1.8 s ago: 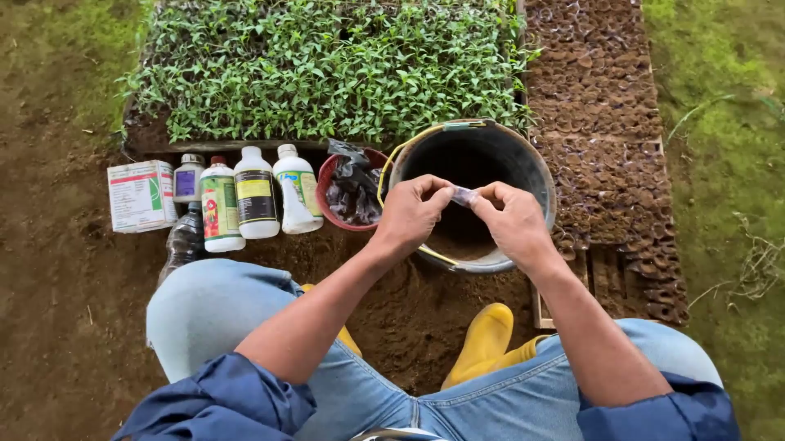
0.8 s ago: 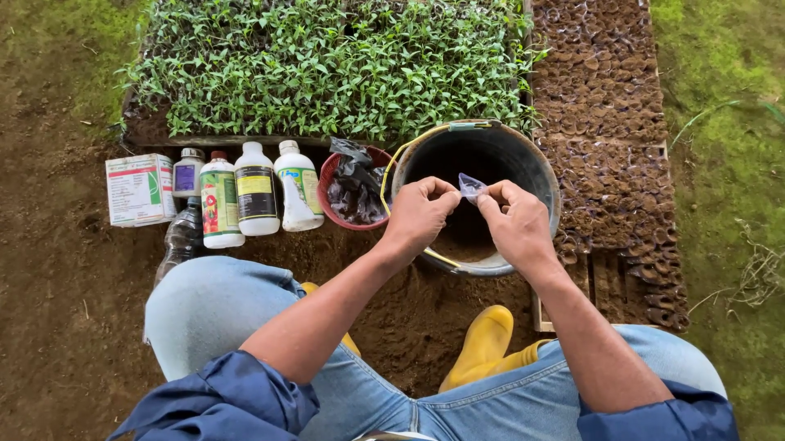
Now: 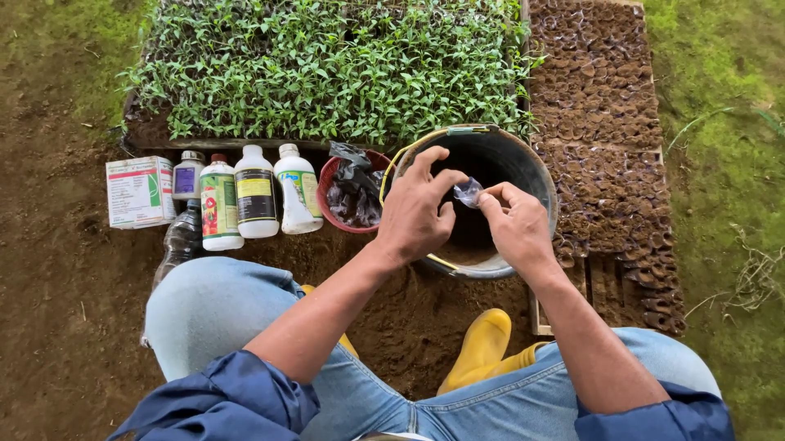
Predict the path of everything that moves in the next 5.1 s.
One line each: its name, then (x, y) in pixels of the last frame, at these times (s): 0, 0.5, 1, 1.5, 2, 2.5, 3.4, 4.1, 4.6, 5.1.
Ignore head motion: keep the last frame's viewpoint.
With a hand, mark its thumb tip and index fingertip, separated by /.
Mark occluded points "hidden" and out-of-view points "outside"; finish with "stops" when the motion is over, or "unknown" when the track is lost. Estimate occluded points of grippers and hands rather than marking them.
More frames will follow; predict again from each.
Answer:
small clear plastic seedling bag: (467, 192) (470, 187) (471, 191) (473, 191) (473, 190) (468, 190) (468, 191) (473, 195) (472, 195) (482, 172)
left hand: (448, 206)/(463, 178) (462, 194)/(461, 189) (465, 197)/(468, 188) (466, 201)/(471, 186) (464, 196)/(471, 178) (460, 194)/(468, 178) (457, 195)/(465, 181) (462, 197)/(469, 185) (456, 193)/(467, 181) (461, 205)/(489, 183)
right hand: (485, 198)/(477, 199) (478, 196)/(473, 190) (481, 196)/(479, 191) (483, 197)/(481, 193) (488, 196)/(486, 176) (507, 200)/(484, 183) (486, 200)/(477, 189) (489, 191)/(488, 189) (492, 190)/(488, 189) (514, 180)/(502, 171)

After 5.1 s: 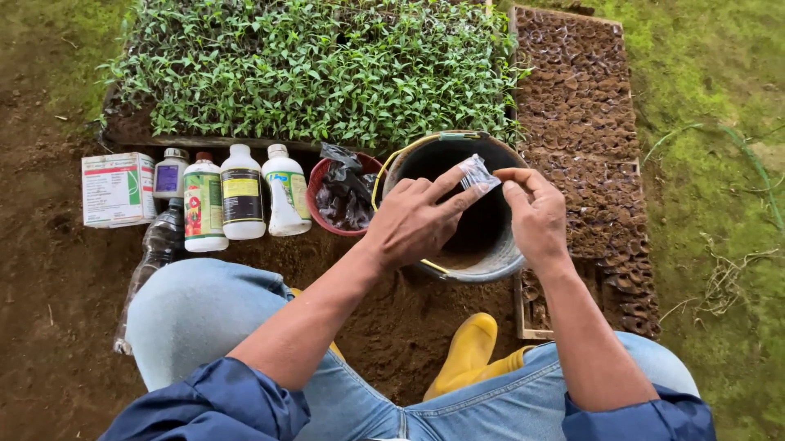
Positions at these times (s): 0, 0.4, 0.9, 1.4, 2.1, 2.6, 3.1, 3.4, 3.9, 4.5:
small clear plastic seedling bag: (477, 175) (485, 179) (489, 194) (483, 194) (421, 175) (421, 188) (434, 223) (440, 223) (435, 217) (435, 208)
left hand: (456, 207)/(485, 186) (459, 214)/(494, 193) (459, 229)/(494, 209) (464, 224)/(491, 207) (417, 214)/(430, 179) (417, 224)/(427, 193) (425, 235)/(432, 228) (438, 243)/(437, 232) (439, 238)/(435, 231) (438, 233)/(446, 212)
right hand: (507, 184)/(496, 175) (506, 182)/(497, 191) (500, 185)/(492, 191) (508, 176)/(499, 180) (420, 224)/(411, 215) (411, 245)/(423, 246) (466, 182)/(463, 198) (481, 157)/(469, 179) (477, 158)/(468, 190) (451, 237)/(465, 226)

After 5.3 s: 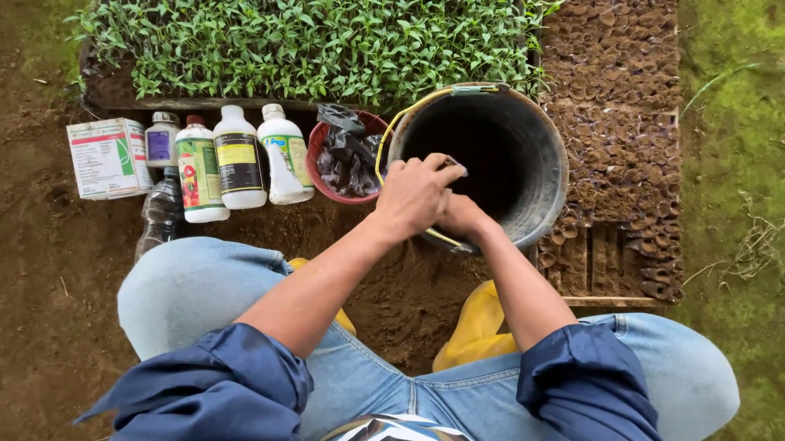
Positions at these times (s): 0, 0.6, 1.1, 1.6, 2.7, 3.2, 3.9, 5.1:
small clear plastic seedling bag: (453, 167) (448, 176) (441, 165) (445, 170) (442, 179) (441, 179) (446, 171) (458, 175)
left hand: (447, 191)/(462, 171) (439, 185)/(450, 180) (438, 188)/(444, 184) (434, 187)/(443, 169) (439, 197)/(445, 188) (434, 195)/(443, 188) (444, 195)/(447, 190) (449, 187)/(455, 179)
right hand: (424, 211)/(430, 211) (498, 123)/(485, 145) (472, 157)/(453, 138) (479, 180)/(450, 167) (434, 210)/(449, 210) (446, 187)/(442, 191) (496, 115)/(472, 140) (465, 196)/(458, 154)

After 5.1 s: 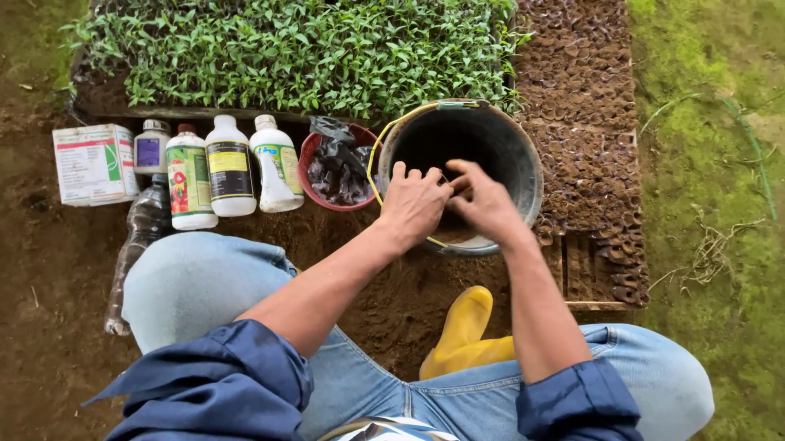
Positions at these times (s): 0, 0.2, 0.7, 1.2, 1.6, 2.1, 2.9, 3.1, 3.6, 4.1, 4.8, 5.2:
small clear plastic seedling bag: (446, 185) (449, 185) (457, 170) (443, 170) (440, 169) (441, 164) (434, 168) (437, 166) (432, 163) (408, 169) (417, 178) (435, 184)
left hand: (438, 196)/(443, 189) (444, 196)/(449, 191) (423, 155)/(439, 177) (428, 144)/(447, 171) (418, 135)/(455, 171) (426, 141)/(447, 174) (413, 136)/(449, 176) (414, 138)/(452, 176) (409, 134)/(449, 171) (382, 135)/(424, 176) (396, 154)/(431, 183) (416, 160)/(444, 190)
right hand: (453, 204)/(447, 165) (443, 200)/(434, 176) (451, 178)/(447, 161) (442, 184)/(439, 158) (480, 168)/(451, 131) (447, 177)/(448, 168) (461, 177)/(431, 142) (479, 167)/(454, 136) (478, 160)/(472, 130) (422, 200)/(434, 181) (441, 174)/(436, 184) (512, 116)/(504, 138)

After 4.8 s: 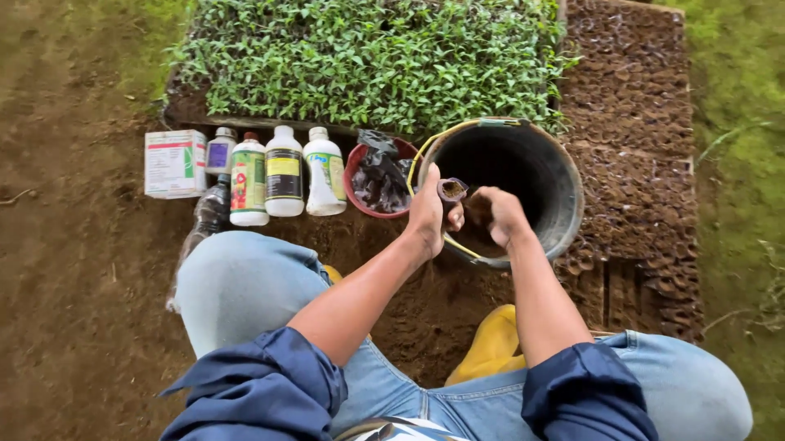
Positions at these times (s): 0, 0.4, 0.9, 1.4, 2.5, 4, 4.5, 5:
small clear plastic seedling bag: (451, 190) (469, 197) (467, 197) (470, 197) (462, 175) (466, 187) (672, 103) (709, 312)
left hand: (433, 166)/(465, 196) (452, 173)/(478, 204) (452, 176)/(479, 202) (455, 174)/(478, 202) (448, 154)/(471, 172) (458, 154)/(480, 154) (483, 214)/(484, 190) (501, 233)/(496, 197)
right hand: (476, 189)/(471, 199) (549, 135)/(540, 155) (523, 132)/(504, 158) (525, 131)/(507, 167) (497, 182)/(463, 160) (464, 182)/(462, 176) (676, 106)/(678, 126) (719, 310)/(709, 312)

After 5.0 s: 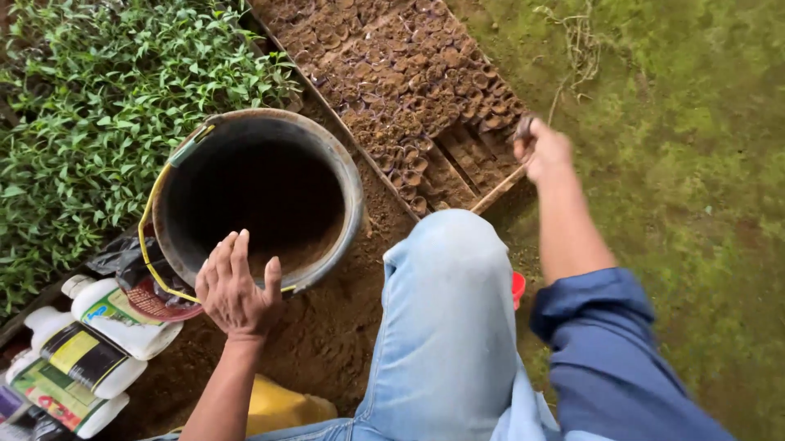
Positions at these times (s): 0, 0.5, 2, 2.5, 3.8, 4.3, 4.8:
small clear plastic seedling bag: (525, 129) (504, 141) hidden hidden hidden hidden hidden
small clear plastic seedling bag: hidden hidden hidden hidden hidden (155, 297) (205, 265)
left hand: (279, 259)/(245, 231) (279, 254)/(251, 227) (277, 252)/(249, 227) (241, 290)/(221, 271) (188, 301)/(202, 298) (132, 290)/(140, 293) (187, 264)/(200, 261)
right hand: (530, 121)/(525, 129) (504, 139)/(511, 149) (486, 147)/(487, 148) (327, 64)/(345, 75) (279, 196)/(266, 164) (276, 203)/(265, 168) (218, 271)/(214, 256)

